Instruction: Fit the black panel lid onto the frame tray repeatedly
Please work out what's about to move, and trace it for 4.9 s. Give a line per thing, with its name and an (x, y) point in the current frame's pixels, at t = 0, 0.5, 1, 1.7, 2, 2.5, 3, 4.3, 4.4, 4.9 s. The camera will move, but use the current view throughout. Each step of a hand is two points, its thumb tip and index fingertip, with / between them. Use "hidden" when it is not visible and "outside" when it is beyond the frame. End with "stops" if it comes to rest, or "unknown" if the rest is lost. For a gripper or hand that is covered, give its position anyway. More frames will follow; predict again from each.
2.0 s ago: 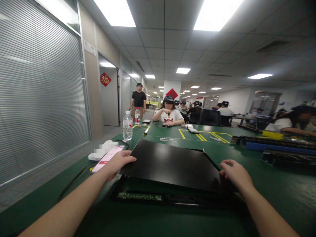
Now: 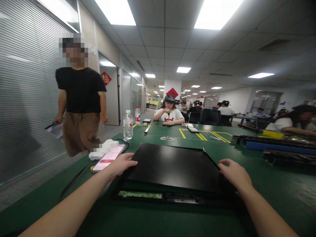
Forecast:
left hand: (140, 162)/(142, 157) (140, 162)/(141, 158) (140, 162)/(141, 157) (140, 163)/(140, 157) (140, 163)/(140, 157) (139, 163)/(139, 158) (140, 162)/(140, 157) (140, 162)/(139, 160) (139, 164)/(139, 162) (138, 165)/(138, 164)

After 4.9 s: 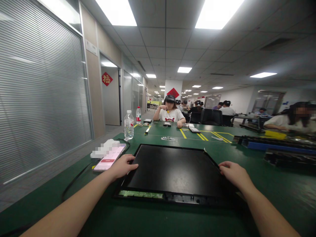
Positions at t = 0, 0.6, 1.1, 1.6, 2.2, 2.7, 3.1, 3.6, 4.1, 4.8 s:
left hand: (139, 165)/(139, 164) (139, 166)/(139, 162) (139, 166)/(137, 161) (141, 181)/(143, 175) (139, 189)/(141, 182) (135, 189)/(142, 185) (135, 189)/(143, 184) (135, 189)/(145, 181) (137, 190)/(144, 181) (138, 190)/(144, 184)

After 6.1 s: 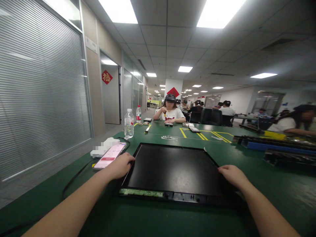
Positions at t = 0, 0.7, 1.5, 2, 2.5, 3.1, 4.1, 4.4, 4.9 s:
black flat panel lid: (175, 169) (175, 169) (173, 164) (173, 162) (173, 161) (175, 165) (176, 156) (181, 152) (190, 153)
black frame tray with green circuit strip: (178, 196) (177, 196) (176, 190) (176, 189) (176, 188) (176, 195) stops
left hand: (131, 164)/(136, 161) (130, 163)/(137, 156) (133, 157)/(136, 144) (136, 153)/(133, 145) (138, 152)/(138, 147) (140, 155)/(140, 158) (138, 148)/(138, 144) (134, 146)/(134, 145) (136, 146)/(141, 148)
right hand: (220, 170)/(217, 173) (220, 170)/(217, 172) (219, 170)/(217, 169) (219, 170)/(216, 169) (219, 171)/(216, 169) (219, 171)/(216, 169) (220, 162)/(219, 164) (227, 154)/(223, 151) (234, 154)/(231, 153)

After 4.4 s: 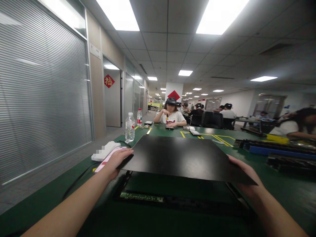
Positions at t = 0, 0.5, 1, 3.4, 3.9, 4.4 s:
black flat panel lid: (182, 158) (191, 159) (237, 156) hidden hidden (191, 151)
left hand: (135, 151)/(135, 150) (137, 151)/(141, 153) (143, 171)/(141, 158) (143, 177)/(144, 166) (143, 173)/(144, 162) (133, 146)/(135, 146)
right hand: (228, 160)/(225, 156) (235, 160)/(232, 158) (251, 162)/(255, 163) unknown

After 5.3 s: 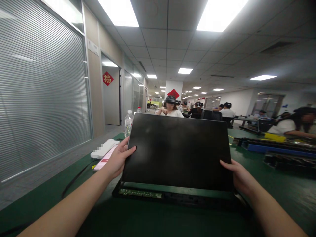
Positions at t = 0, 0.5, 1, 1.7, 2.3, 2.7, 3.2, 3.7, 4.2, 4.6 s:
black flat panel lid: (179, 151) (178, 156) (178, 161) stops
left hand: (137, 147)/(136, 135) (139, 154)/(138, 137) (140, 159)/(138, 141) (142, 163)/(141, 147) stops
right hand: (219, 163)/(216, 155) (217, 163)/(215, 157) (215, 166)/(213, 163) stops

